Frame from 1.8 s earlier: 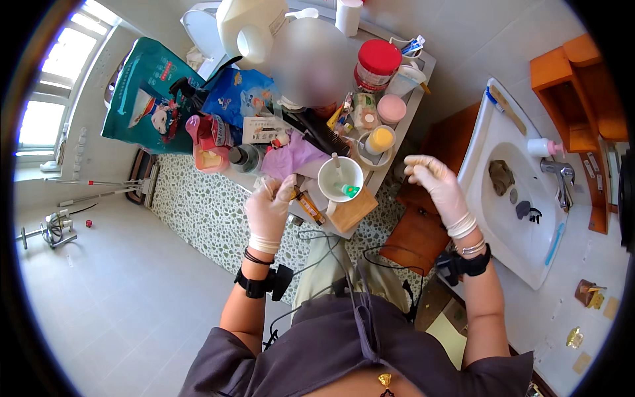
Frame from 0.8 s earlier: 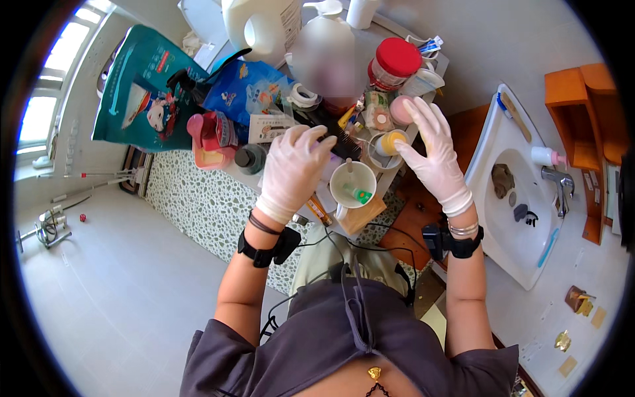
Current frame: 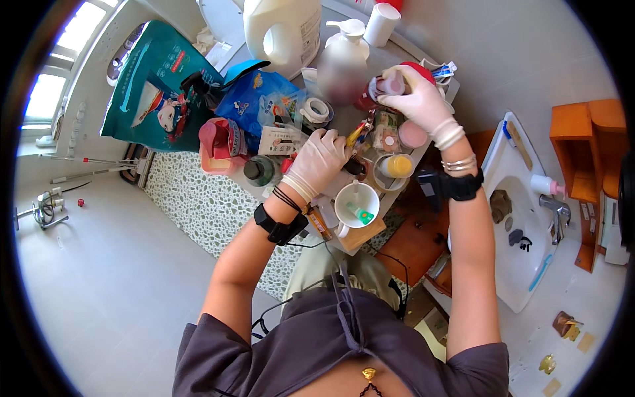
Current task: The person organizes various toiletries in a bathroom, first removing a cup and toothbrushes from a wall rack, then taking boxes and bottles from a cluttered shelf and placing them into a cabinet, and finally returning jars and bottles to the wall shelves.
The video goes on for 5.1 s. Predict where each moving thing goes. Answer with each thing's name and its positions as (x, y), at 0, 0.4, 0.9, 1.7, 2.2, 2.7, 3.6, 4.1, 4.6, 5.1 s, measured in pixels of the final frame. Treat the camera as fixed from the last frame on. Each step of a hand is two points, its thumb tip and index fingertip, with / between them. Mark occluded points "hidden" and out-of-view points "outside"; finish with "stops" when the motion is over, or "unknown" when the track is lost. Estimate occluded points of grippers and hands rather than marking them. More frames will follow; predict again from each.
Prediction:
red pump bottle: (371, 93) (411, 95) (455, 140) (529, 264) (533, 336) (534, 306) (572, 315) (574, 281) (533, 265) (597, 232)
left hand: (336, 161)/(343, 150) (329, 171)/(341, 145) (406, 214)/(407, 167) (483, 309)/(490, 293) (498, 357)/(490, 372) (507, 344)/(506, 326) (548, 367)/(549, 321) (552, 337)/(559, 291) (529, 276)/(524, 265) (498, 229)/(498, 220)
right hand: (380, 97)/(386, 77) (475, 68)/(459, 61) (556, 109)/(517, 90) (586, 301)/(563, 291) (559, 366)/(549, 353) (529, 352)/(549, 316) (557, 354)/(585, 318) (564, 328)/(595, 284) (547, 295)/(550, 266) (602, 234)/(605, 229)

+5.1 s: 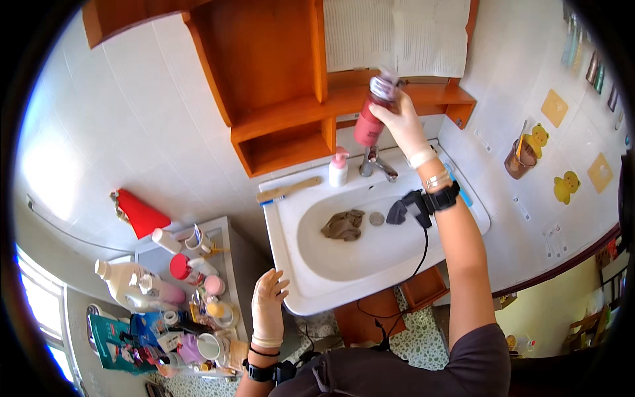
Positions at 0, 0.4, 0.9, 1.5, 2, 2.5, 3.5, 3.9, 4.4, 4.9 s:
red pump bottle: (374, 112) (345, 75) (336, 69) (333, 65) stops
left hand: (261, 283)/(273, 271) (254, 279)/(265, 269) (258, 275)/(267, 266) (260, 285)/(264, 273) (258, 322)/(258, 315) (215, 389)/(227, 380) (183, 340)/(176, 335) (194, 327)/(187, 319) (217, 304)/(218, 290) (217, 316)/(214, 303)
right hand: (372, 107)/(382, 93) (335, 71)/(357, 60) (337, 86)/(346, 67) (376, 77)/(374, 49) (484, 151)/(471, 95) (392, 298)/(385, 302) (239, 297)/(228, 281) (231, 319)/(224, 298) (232, 320)/(231, 298) (225, 292)/(228, 270)

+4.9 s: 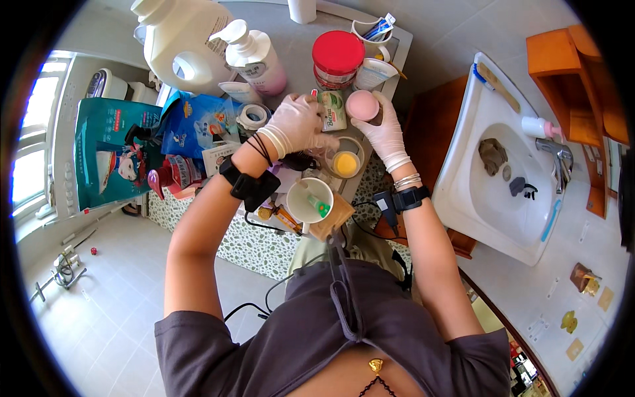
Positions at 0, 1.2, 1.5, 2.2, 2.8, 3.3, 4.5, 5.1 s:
small jar with pink lid: (362, 106) (539, 158) (608, 127) (539, 55) (548, 63) (453, 135) (355, 112) (355, 112)
green and white soap pack: (332, 110) (271, 87) (225, 82) (245, 155) (282, 190) (260, 203) hidden (302, 158)
clear tub with red lid: (337, 56) (337, 56) (337, 56) (337, 56) (337, 56) (337, 56) (341, 51) (307, 92)
left hand: (316, 143)/(323, 123) (283, 104)/(270, 73) (237, 93)/(220, 68) (245, 163)/(226, 131) (232, 181)/(290, 147) (271, 198)/(259, 168) (349, 73)/(333, 25) (308, 116)/(284, 54)
right hand: (351, 120)/(371, 94) (513, 161)/(523, 123) (602, 120)/(604, 110) (531, 51)/(538, 51) (539, 53)/(544, 47) (434, 136)/(457, 103) (359, 84)/(372, 72) (381, 87)/(388, 83)

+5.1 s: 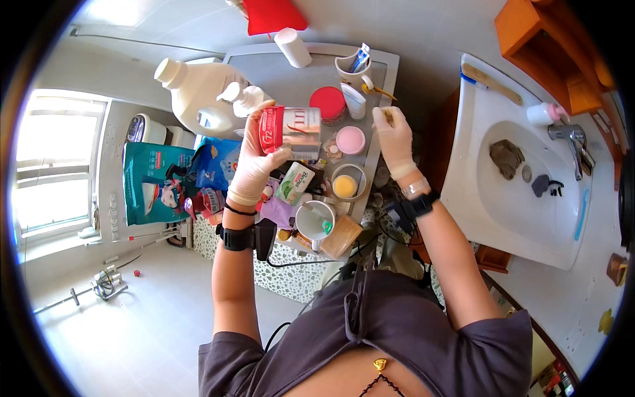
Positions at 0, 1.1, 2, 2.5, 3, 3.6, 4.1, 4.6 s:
clear tub with red lid: (290, 131) (554, 111) (528, 48) stops
clear tub with red lid: (327, 104) (302, 100) (446, 119) (550, 96) (548, 70) (542, 64) (552, 78) (552, 78)
left hand: (290, 150)/(272, 104) (310, 114)/(298, 81) (427, 144)/(432, 77) (543, 127)/(516, 51) (445, 164)/(445, 96) (341, 185)/(321, 143) (276, 237)/(263, 222) (315, 245)/(292, 231)
right hand: (369, 113)/(378, 108) (538, 118)/(552, 96) (513, 52)/(541, 41) (533, 103)/(548, 83) (531, 65)/(556, 59) (534, 70)/(553, 65) (455, 175)/(448, 171) (349, 147)/(354, 112)

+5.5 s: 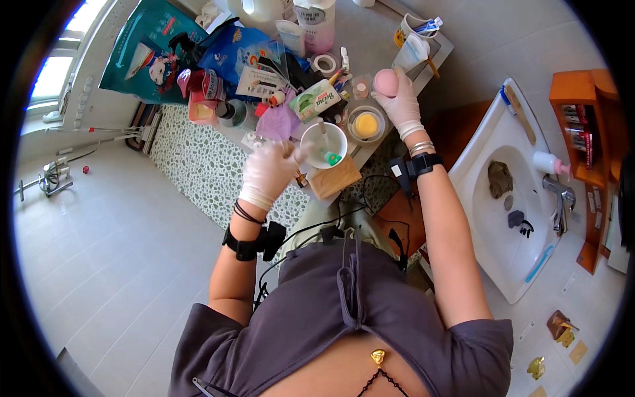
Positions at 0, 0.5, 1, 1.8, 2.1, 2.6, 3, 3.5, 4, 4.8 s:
razor with green head: (327, 147) (327, 147) (333, 144) (343, 139) (319, 139) stops
left hand: (306, 154)/(290, 157) (322, 167)/(307, 146) (328, 169)/(333, 159) (307, 134)/(304, 122) (272, 148)/(268, 138) (300, 182)/(298, 168) (303, 171)/(305, 156) (301, 171)/(310, 158) (309, 172)/(302, 155) (310, 168)/(304, 151)
right hand: (374, 94)/(396, 67) (396, 112)/(407, 92) (319, 132)/(321, 110) (365, 121)/(362, 106) (358, 126)/(365, 98) (372, 174)/(373, 161) (367, 174)/(366, 159) (369, 174)/(368, 162) (322, 192)/(306, 172) (332, 193)/(315, 170)

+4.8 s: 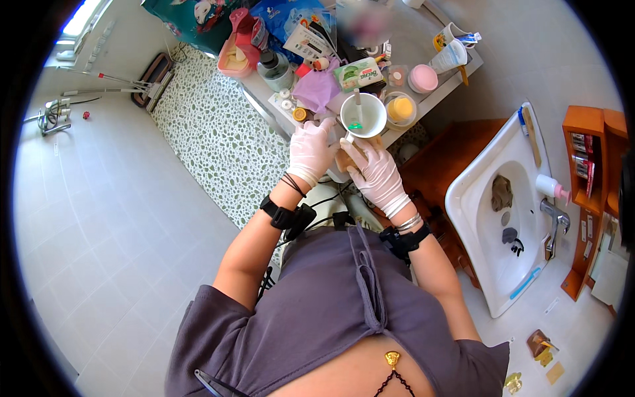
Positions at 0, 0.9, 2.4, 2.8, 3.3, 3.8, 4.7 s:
small translucent bottle: (334, 134) (379, 117) (362, 121) stops
slim white grooming tool: (387, 47) (387, 47) (387, 47) (387, 47) (413, 41) (380, 109) (378, 104)
left hand: (334, 141)/(332, 123) (326, 132)/(338, 127) (337, 95)/(336, 79) (329, 88)/(329, 76) (312, 98)/(313, 85) (326, 115)/(326, 103) (317, 130)/(319, 117)
right hand: (353, 169)/(343, 141) (410, 127)/(404, 119) (433, 89)/(434, 83) (399, 64)/(390, 55) (430, 55)/(430, 44) (389, 127)/(380, 104) (483, 215)/(481, 206)

